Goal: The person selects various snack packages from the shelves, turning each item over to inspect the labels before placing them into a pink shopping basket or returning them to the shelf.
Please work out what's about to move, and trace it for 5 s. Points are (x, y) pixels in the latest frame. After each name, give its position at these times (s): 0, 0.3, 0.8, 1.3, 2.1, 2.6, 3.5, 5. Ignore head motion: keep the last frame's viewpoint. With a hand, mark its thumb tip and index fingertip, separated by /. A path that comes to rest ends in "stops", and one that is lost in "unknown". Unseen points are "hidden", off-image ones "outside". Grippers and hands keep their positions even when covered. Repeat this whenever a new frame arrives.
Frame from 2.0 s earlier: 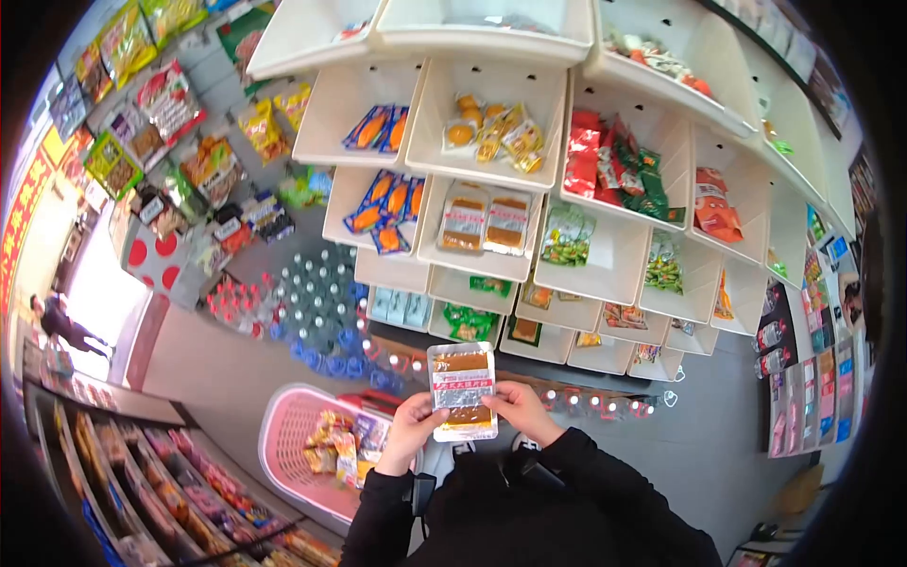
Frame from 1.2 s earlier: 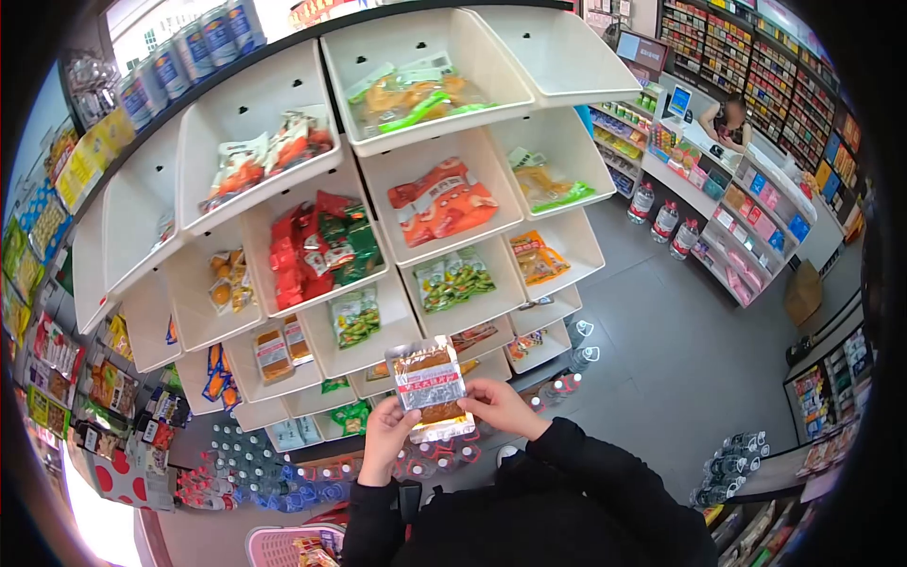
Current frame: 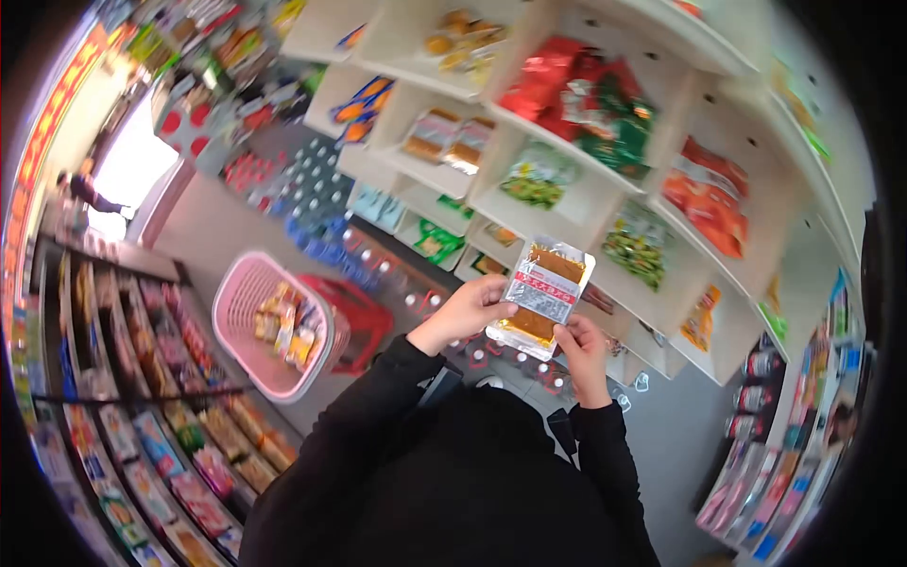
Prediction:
clear packet of brown snack sheets with red label: (541, 296) (420, 273) (371, 173) (398, 163) (394, 169) stops
white and yellow lemon chicken feet pouch: hidden hidden hidden hidden (281, 328) (277, 319) (243, 276) (446, 344)
left hand: (516, 308)/(526, 294) (390, 278)/(399, 269) (345, 180)/(347, 178) (376, 164)/(379, 162) (296, 350)/(297, 346) (285, 336)/(289, 336) (233, 284)/(239, 274) (433, 342)/(447, 333)
right hand: (559, 327)/(558, 319) (428, 289)/(428, 288) (364, 183)/(369, 180) (365, 204)/(373, 192) (333, 327)/(328, 322) (283, 315)/(288, 305) (267, 311)/(268, 302) (462, 358)/(459, 357)

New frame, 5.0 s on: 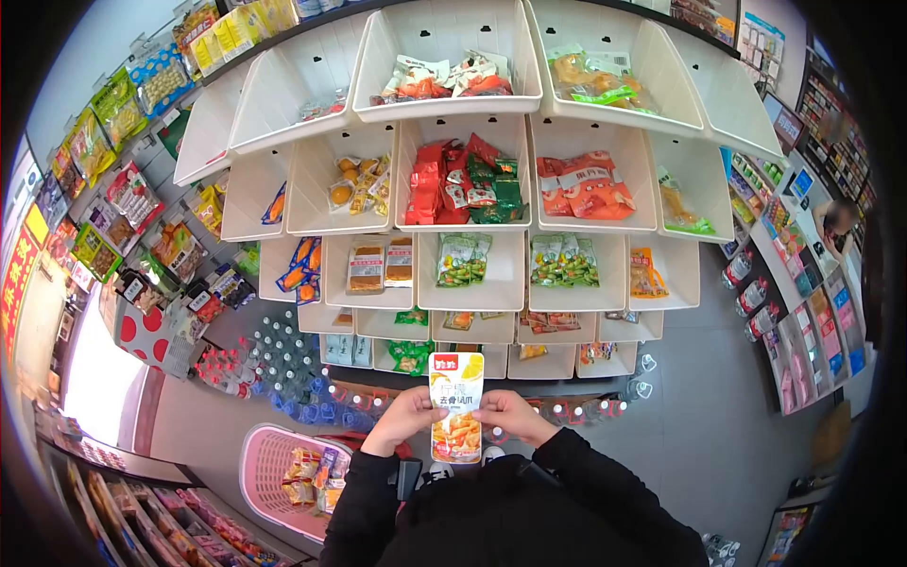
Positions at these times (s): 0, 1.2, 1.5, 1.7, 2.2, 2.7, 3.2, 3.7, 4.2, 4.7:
white and yellow lemon chicken feet pouch: (456, 407) (485, 391) (535, 369) (548, 357) (562, 321) (546, 306) (550, 318) stops
yellow and clear candy pouch: hidden hidden hidden hidden hidden hidden hidden (335, 500) (334, 496) (344, 468)
left hand: (446, 411)/(453, 400) (476, 395)/(484, 386) (524, 371)/(528, 362) (536, 358)/(540, 351) (549, 337)/(550, 327) (540, 330)/(536, 319) (382, 456)/(384, 448) (326, 504)/(325, 503) (328, 505)/(328, 503) (323, 463)/(329, 462)
right hand: (475, 412)/(472, 413) (497, 402)/(493, 400) (542, 379)/(539, 380) (554, 366)/(551, 365) (573, 327)/(569, 327) (559, 315)/(566, 307) (442, 428)/(439, 423) (318, 479)/(321, 478) (322, 489)/(326, 489) (344, 447)/(344, 446)

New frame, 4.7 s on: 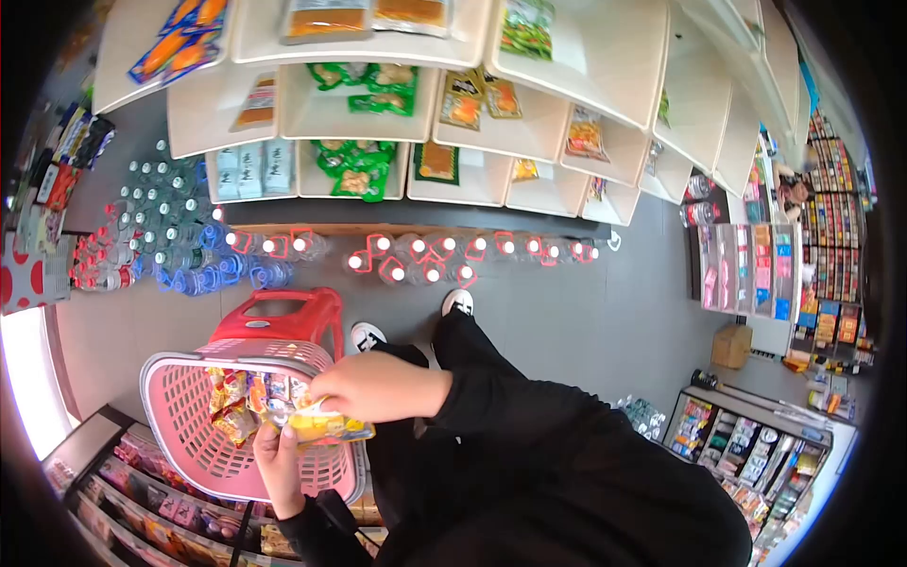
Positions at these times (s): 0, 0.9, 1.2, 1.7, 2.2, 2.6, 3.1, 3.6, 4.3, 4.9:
yellow and clear candy pouch: (320, 420) (524, 228) (534, 190) (525, 174) stops
white and yellow lemon chicken feet pouch: hidden hidden hidden hidden hidden (257, 409) (280, 395) (271, 477) (714, 334) (712, 280)
left hand: (287, 430)/(291, 419) (529, 222)/(527, 223) (539, 193)/(528, 188) (545, 205)/(536, 182) (371, 363)/(375, 352) (286, 424)/(286, 421) (307, 404)/(300, 411) (284, 488)/(279, 482) (620, 371)/(621, 345) (651, 297)/(648, 282)
right hand: (329, 407)/(323, 399) (565, 228)/(561, 229) (562, 197)/(559, 195) (549, 194)/(547, 183) (431, 356)/(419, 350) (284, 415)/(272, 411) (311, 435)/(318, 430) (307, 457)/(307, 443) (659, 355)/(644, 350) (676, 299)/(664, 299)

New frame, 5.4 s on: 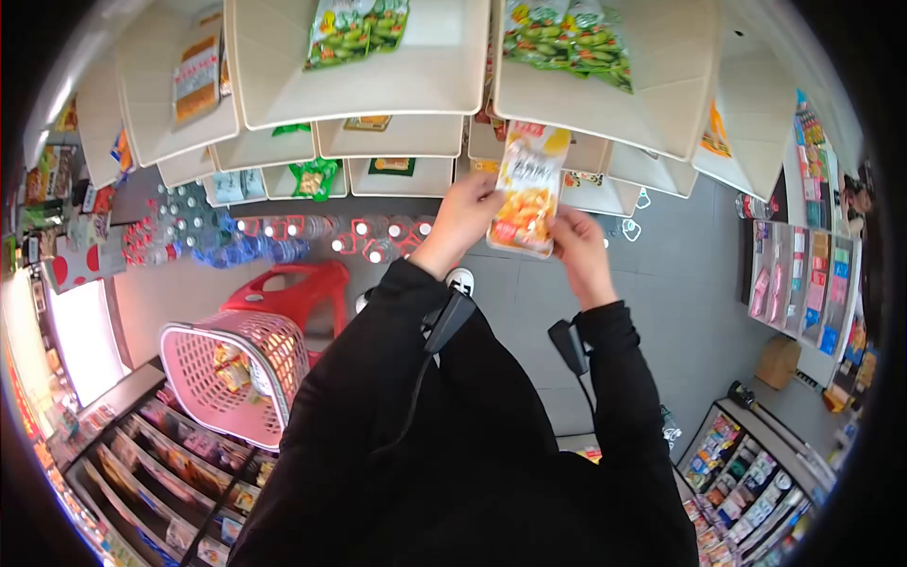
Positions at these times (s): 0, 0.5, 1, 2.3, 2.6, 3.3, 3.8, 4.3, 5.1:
white and yellow lemon chicken feet pouch: (529, 189) (516, 115) stops
yellow-orange snack pouch with red bottom edge: hidden hidden hidden (233, 385) (231, 374) (228, 392) (248, 315) (338, 257) (367, 261)
left hand: (504, 194)/(508, 180) (504, 188)/(503, 169) (258, 346)/(262, 335) (228, 403)/(230, 404) (231, 397)/(230, 397) (224, 402)/(227, 399) (237, 331)/(238, 326) (321, 264)/(326, 258) (345, 275)/(352, 270)
right hand: (551, 218)/(542, 209) (537, 111)/(536, 108) (398, 248)/(397, 235) (237, 382)/(236, 376) (231, 378)/(237, 357) (236, 388)/(233, 376) (264, 327)/(265, 321) (359, 269)/(359, 266) (388, 274)/(388, 268)

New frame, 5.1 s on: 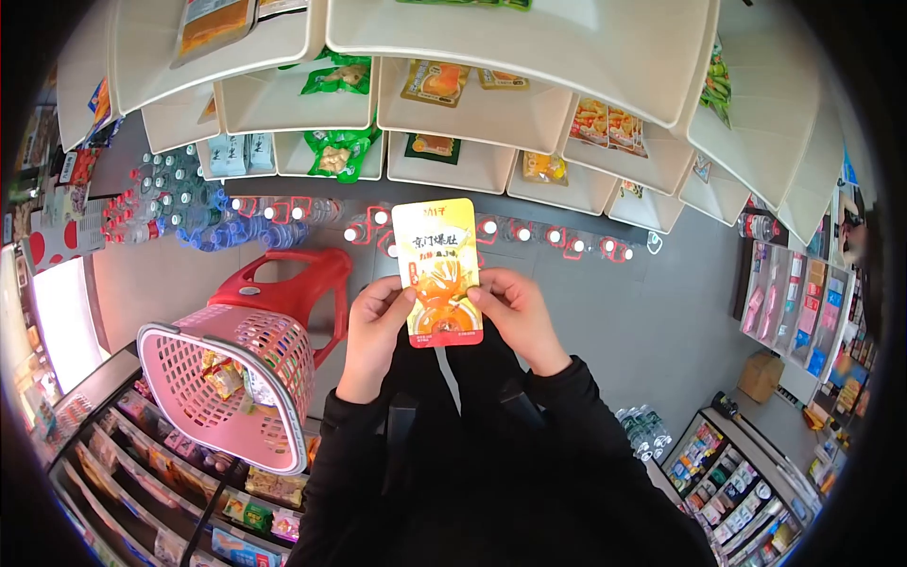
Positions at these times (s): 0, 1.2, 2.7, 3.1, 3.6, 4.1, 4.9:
yellow-orange snack pouch with red bottom edge: (439, 272) (462, 80) stops
green snack packet with clear window: (227, 385) (227, 385) (266, 230) (289, 101) (307, 74) stops
blue-edged white candy pouch: hidden (238, 389) (238, 389) (238, 389) (238, 389) (269, 389) (220, 461)
left hand: (411, 289)/(417, 282) (239, 403)/(240, 392) (224, 235)/(230, 225) (246, 136)/(249, 121) (187, 384)/(190, 376) (257, 387)/(248, 380) (207, 464)/(204, 453)
right hand: (471, 293)/(467, 283) (353, 271)/(342, 232) (269, 240)/(273, 242) (286, 119)/(285, 121) (230, 352)/(228, 344) (234, 422)/(235, 418) (251, 457)/(229, 421)

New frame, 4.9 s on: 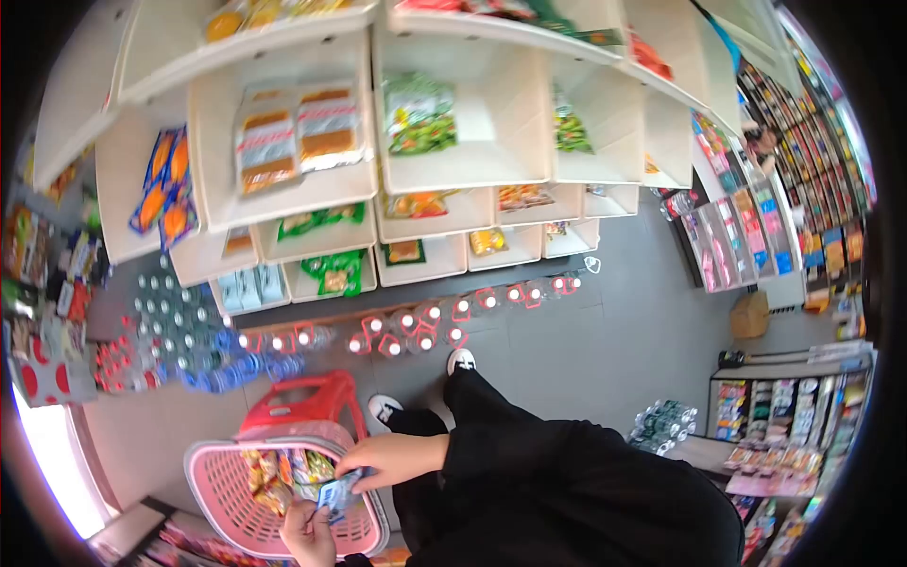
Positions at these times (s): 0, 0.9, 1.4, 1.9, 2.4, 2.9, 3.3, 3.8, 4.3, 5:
blue-edged white candy pouch: (340, 493) (568, 349) (600, 288) (629, 252) (629, 240) (634, 243) (631, 249) (628, 215) (605, 215) (600, 201)
left hand: (317, 519)/(313, 507) (500, 381)/(503, 377) (569, 287)/(568, 291) (602, 240)/(601, 242) (600, 243)/(598, 243) (602, 261)/(598, 260) (599, 257)/(594, 256) (610, 244)/(599, 233) (574, 269)/(568, 265) (423, 403)/(417, 392)
right hand: (362, 489)/(334, 466) (578, 337)/(560, 348) (598, 294)/(592, 297) (637, 264)/(631, 264) (639, 254)/(633, 253) (647, 256)/(641, 255) (641, 266)/(635, 262) (638, 226)/(634, 226) (616, 223)/(613, 222) (583, 245)/(577, 246)

